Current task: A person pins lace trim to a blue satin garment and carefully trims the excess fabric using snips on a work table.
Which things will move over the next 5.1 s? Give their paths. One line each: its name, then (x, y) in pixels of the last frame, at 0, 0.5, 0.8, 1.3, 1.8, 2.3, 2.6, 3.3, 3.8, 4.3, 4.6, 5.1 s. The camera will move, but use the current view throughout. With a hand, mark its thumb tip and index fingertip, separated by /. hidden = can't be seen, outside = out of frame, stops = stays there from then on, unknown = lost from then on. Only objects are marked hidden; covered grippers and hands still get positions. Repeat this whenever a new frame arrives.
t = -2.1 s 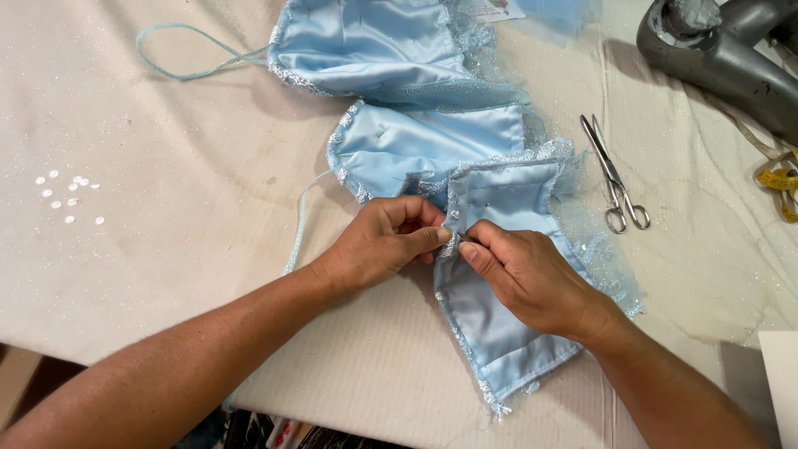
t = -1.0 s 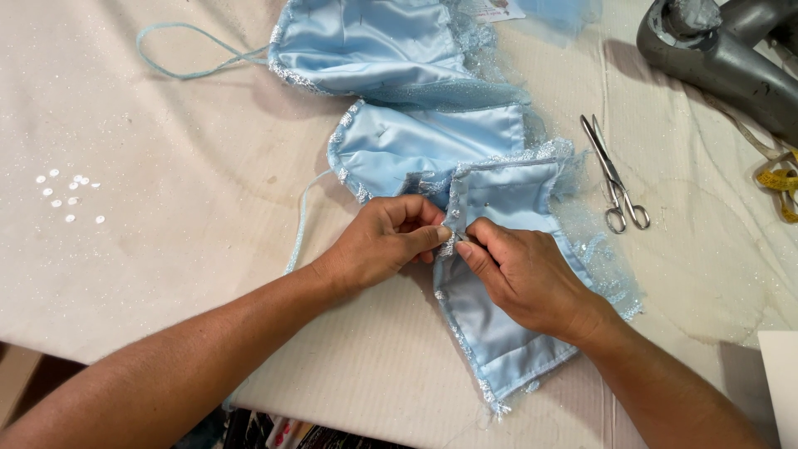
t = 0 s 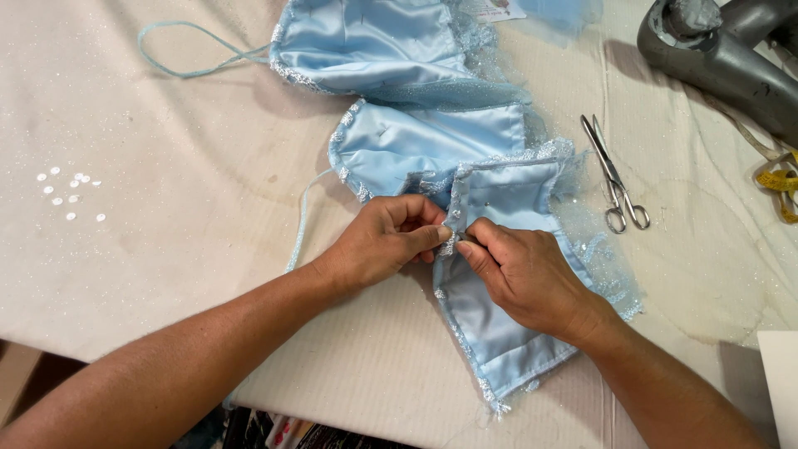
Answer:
small dark thread snips: (471, 239) (524, 245) (507, 232) (496, 240) (495, 232) (483, 236) (483, 237) (486, 234) (503, 232) (508, 231) (504, 239) (501, 228)
right hand: (464, 240)/(476, 260) (480, 246)/(482, 240) (469, 243)/(468, 240) (454, 244)/(463, 244) (493, 232)/(483, 247) (473, 234)/(476, 245) (472, 236)/(475, 247) (475, 232)/(482, 248) (483, 231)/(490, 223) (466, 238)/(467, 236) (462, 251)/(470, 246) (464, 247)/(470, 246)

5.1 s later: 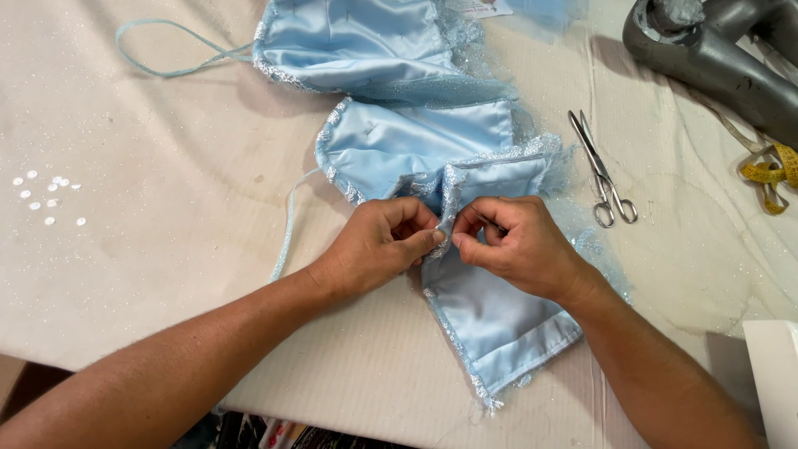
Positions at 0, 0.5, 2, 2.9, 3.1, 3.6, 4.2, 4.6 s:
small dark thread snips: (493, 226) (490, 236) (469, 232) (467, 235) (467, 235) (468, 237) hidden hidden
right hand: (455, 245)/(462, 244) (450, 236)/(455, 237) (461, 236)/(472, 237) (458, 239)/(472, 247) (460, 235)/(472, 248) (462, 232)/(476, 252) (461, 232)/(476, 256) (466, 225)/(472, 254)

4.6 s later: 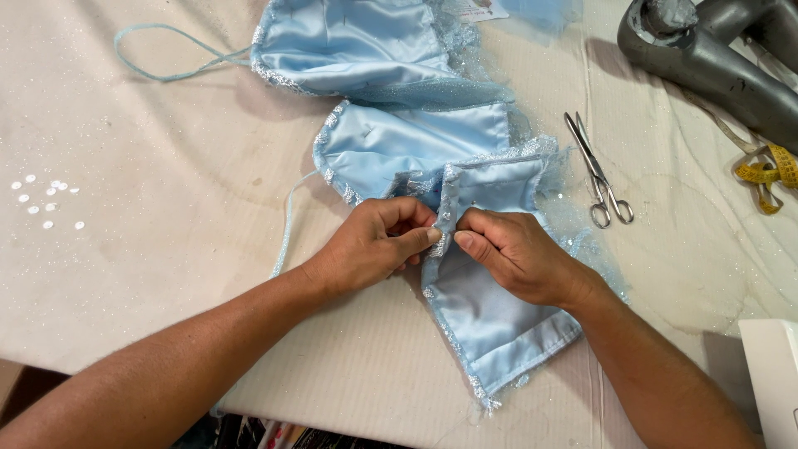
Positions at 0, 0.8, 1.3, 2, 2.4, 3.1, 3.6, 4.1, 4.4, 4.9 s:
small dark thread snips: hidden (491, 243) (487, 247) (495, 238) (500, 233) (483, 239) (526, 254) (447, 386) (500, 255) (494, 246)
left hand: (432, 236)/(437, 240) (431, 232)/(435, 238) (431, 232)/(435, 237) (429, 233)/(432, 239) (431, 235)/(435, 239) (431, 236)/(435, 241) (427, 228)/(430, 237) (413, 226)/(398, 238) (418, 230)/(399, 242) (415, 242)/(404, 238)
right hand: (460, 223)/(466, 253) (457, 231)/(451, 226) (455, 232)/(453, 233) (467, 256)/(472, 259) (454, 247)/(456, 243) (449, 234)/(453, 237) (479, 267)/(482, 264) (408, 375)/(413, 371) (459, 251)/(443, 242) (454, 245)/(450, 219)

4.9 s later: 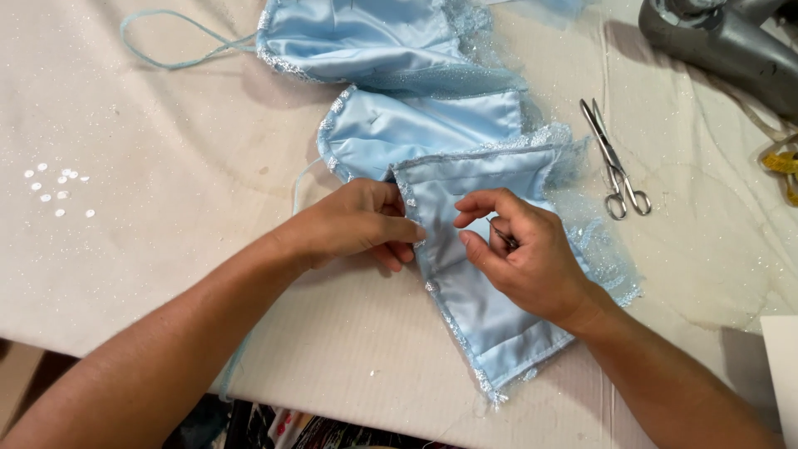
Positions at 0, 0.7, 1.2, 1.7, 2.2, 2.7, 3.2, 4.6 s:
light blue satin garment with lace trim: (443, 150) (449, 154) (450, 154) (451, 151) (450, 152) (452, 150) (462, 158) (455, 160)
small dark thread snips: (507, 239) (484, 271) (495, 264) (478, 310) (498, 268) (487, 256) (490, 284) (483, 280)
left hand: (426, 235)/(414, 230) (429, 215)/(414, 221) (430, 260)/(418, 229) (437, 254)/(423, 230) (435, 273)/(426, 238) (446, 270)/(436, 233) (460, 283)/(445, 252) (457, 285)/(452, 252)
right hand: (466, 237)/(462, 211) (456, 315)/(476, 293) (470, 315)/(491, 290) (484, 363)/(488, 330) (461, 296)/(468, 292) (468, 259)/(459, 271) (489, 297)/(492, 291) (480, 290)/(494, 293)

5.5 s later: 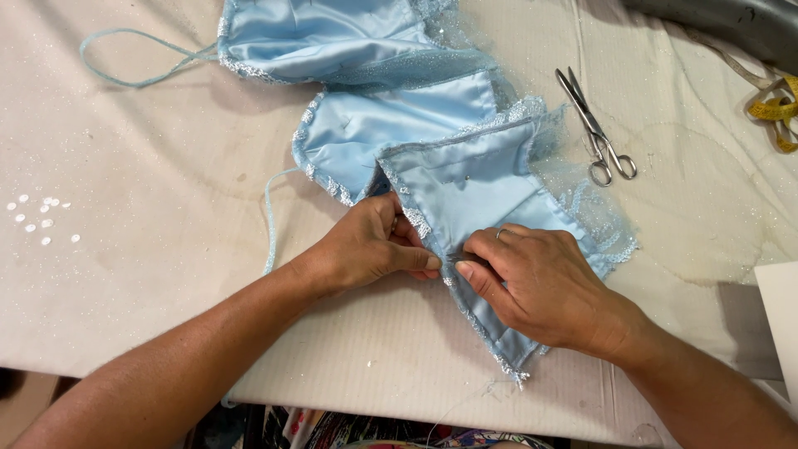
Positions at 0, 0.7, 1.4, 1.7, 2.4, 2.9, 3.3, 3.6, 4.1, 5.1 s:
small dark thread snips: (466, 257) (467, 259) (466, 259) (465, 259) (475, 261) (498, 254) (489, 256) (483, 261) (499, 245) (463, 259)
right hand: (464, 265)/(477, 268) (466, 269)/(480, 273) (462, 266)/(482, 273) (461, 266)/(479, 273) (464, 261)/(470, 274) (458, 266)/(453, 261) (450, 265)/(454, 260) (449, 268)/(457, 260) (486, 247)/(487, 246) (469, 243)/(482, 285)

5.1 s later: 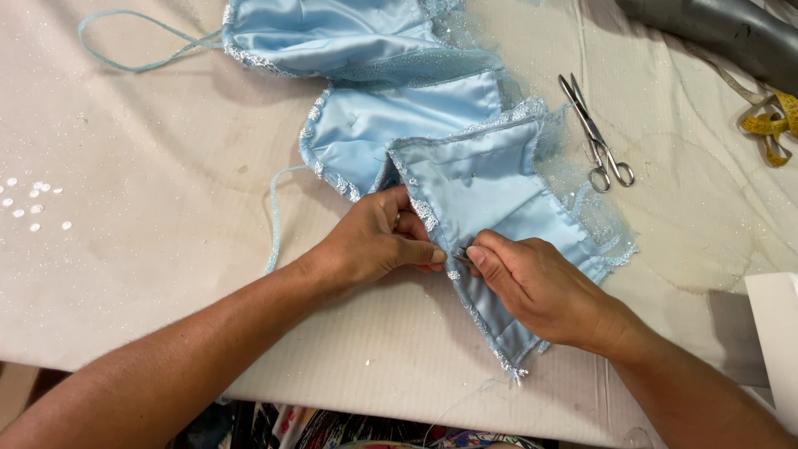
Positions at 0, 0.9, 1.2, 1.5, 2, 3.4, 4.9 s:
small dark thread snips: (466, 258) (473, 251) (475, 252) (473, 250) (471, 251) (530, 199) (470, 256)
left hand: (449, 259)/(432, 229) (449, 257)/(432, 228) (448, 257)/(431, 227) (446, 256)/(429, 227) (447, 256)/(430, 227) (449, 273)/(433, 277) (444, 252)/(442, 261)
right hand: (474, 243)/(485, 285) (467, 255)/(485, 263) (469, 253)/(486, 261) (465, 254)/(484, 261) (463, 254)/(482, 263) (521, 196)/(541, 208) (460, 267)/(474, 268)

